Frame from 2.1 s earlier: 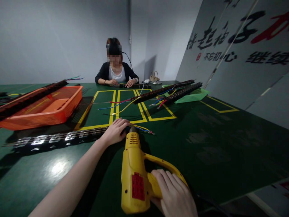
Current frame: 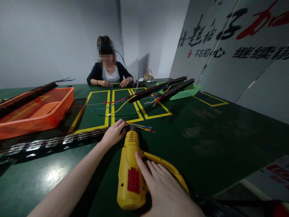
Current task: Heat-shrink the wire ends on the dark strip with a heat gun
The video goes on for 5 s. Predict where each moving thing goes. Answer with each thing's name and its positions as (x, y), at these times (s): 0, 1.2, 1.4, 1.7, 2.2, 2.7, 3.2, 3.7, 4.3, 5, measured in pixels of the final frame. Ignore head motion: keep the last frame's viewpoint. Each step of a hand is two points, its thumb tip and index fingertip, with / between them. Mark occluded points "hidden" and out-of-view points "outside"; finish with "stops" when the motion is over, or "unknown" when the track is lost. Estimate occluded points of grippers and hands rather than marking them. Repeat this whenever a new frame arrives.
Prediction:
yellow heat gun: (132, 168) (145, 165) (133, 168) (128, 170) (150, 164) (149, 163) (131, 165) (148, 166) (148, 165) (142, 169)
dark strip with colored wires: (68, 140) (64, 148) (63, 148) (64, 148) (64, 147) (64, 147) (66, 146) (66, 146) (65, 146) (66, 144)
right hand: outside/(136, 153) (143, 207)/(152, 152) outside/(140, 154) outside/(133, 156) (155, 210)/(155, 151) (147, 203)/(155, 152) outside/(134, 154) (152, 216)/(154, 153) (146, 209)/(154, 152) outside/(146, 157)

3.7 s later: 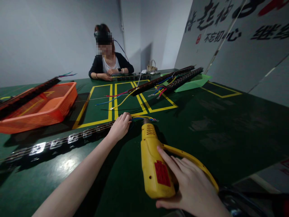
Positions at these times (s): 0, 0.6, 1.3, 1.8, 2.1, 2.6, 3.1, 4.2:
yellow heat gun: (154, 159) (153, 158) (148, 162) (164, 160) (149, 162) (137, 161) (152, 161) (136, 161)
left hand: (130, 121)/(131, 120) (131, 121)/(132, 120) (131, 122)/(133, 121) (132, 122)/(134, 121) (131, 118)/(134, 119) (135, 118)/(136, 121) (135, 114)/(135, 116) (137, 114)/(136, 117)
right hand: (158, 206)/(160, 146) (152, 200)/(160, 146) outside/(151, 150) (165, 203)/(171, 148) (147, 213)/(155, 149) outside/(141, 150) (152, 213)/(158, 148) (132, 215)/(141, 148)

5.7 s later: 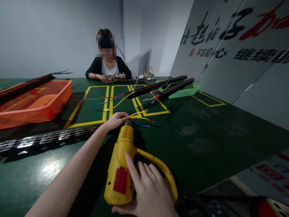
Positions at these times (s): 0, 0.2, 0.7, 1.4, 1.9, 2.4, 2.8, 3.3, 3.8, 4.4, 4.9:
yellow heat gun: (122, 163) (122, 163) (138, 164) (143, 163) (127, 162) (133, 164) (151, 165) (134, 164) (129, 166) (121, 163) (131, 162)
right hand: outside/(127, 151) outside/(127, 152) outside/(143, 152) (138, 212)/(149, 151) outside/(132, 151) outside/(138, 151) (152, 214)/(159, 154) (127, 216)/(141, 151) outside/(134, 154) outside/(125, 152) (125, 212)/(133, 151)

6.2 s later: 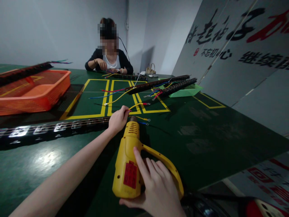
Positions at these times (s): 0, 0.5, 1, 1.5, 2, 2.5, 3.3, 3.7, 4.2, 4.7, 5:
yellow heat gun: (130, 157) (127, 158) (140, 158) (142, 158) (123, 160) (132, 155) (131, 157) (122, 161) (138, 154) (143, 154) (125, 159)
left hand: (129, 111)/(128, 111) (129, 111)/(128, 113) (131, 112)/(129, 114) (134, 114)/(131, 116) (133, 114)/(130, 116) (133, 114)/(129, 116) (133, 114)/(130, 117) (133, 114)/(129, 117) (132, 114)/(129, 117) (134, 114)/(130, 118) (136, 115)/(132, 119)
right hand: (117, 207)/(137, 146) (114, 210)/(133, 147) (131, 207)/(147, 147) (133, 209)/(149, 149) (114, 197)/(128, 149) (122, 209)/(138, 145) (118, 207)/(139, 147) (107, 216)/(127, 149) (130, 203)/(145, 145) (134, 193)/(151, 145) (113, 210)/(135, 148)

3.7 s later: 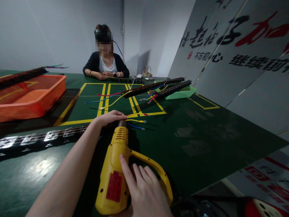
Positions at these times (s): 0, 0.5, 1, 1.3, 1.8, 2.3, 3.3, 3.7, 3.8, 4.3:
yellow heat gun: (116, 166) (134, 159) (139, 158) (120, 164) (120, 165) (142, 159) (121, 164) (138, 159) (145, 160) (133, 162)
right hand: outside/(122, 154) (126, 211)/(141, 149) (129, 199)/(147, 149) outside/(130, 153) outside/(126, 154) (136, 202)/(150, 150) outside/(128, 153) (132, 208)/(146, 150) (140, 205)/(153, 150) (122, 212)/(141, 153)

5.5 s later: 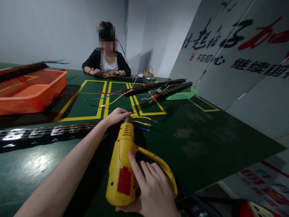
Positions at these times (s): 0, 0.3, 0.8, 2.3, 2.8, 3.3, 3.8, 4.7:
yellow heat gun: (124, 160) (131, 157) (151, 153) (150, 155) (142, 157) (122, 162) (135, 155) (133, 160)
left hand: (132, 113)/(127, 119) (133, 114)/(127, 120) (133, 114)/(128, 120) (127, 110)/(126, 113) (131, 108)/(127, 117) (131, 109)/(126, 116) (128, 111)/(123, 116) (127, 112)/(128, 115)
right hand: (112, 211)/(131, 150) (121, 205)/(137, 148) (145, 188)/(161, 146) (143, 192)/(159, 147) (133, 197)/(151, 149) (108, 213)/(130, 151) (126, 199)/(142, 147) (121, 211)/(141, 151)

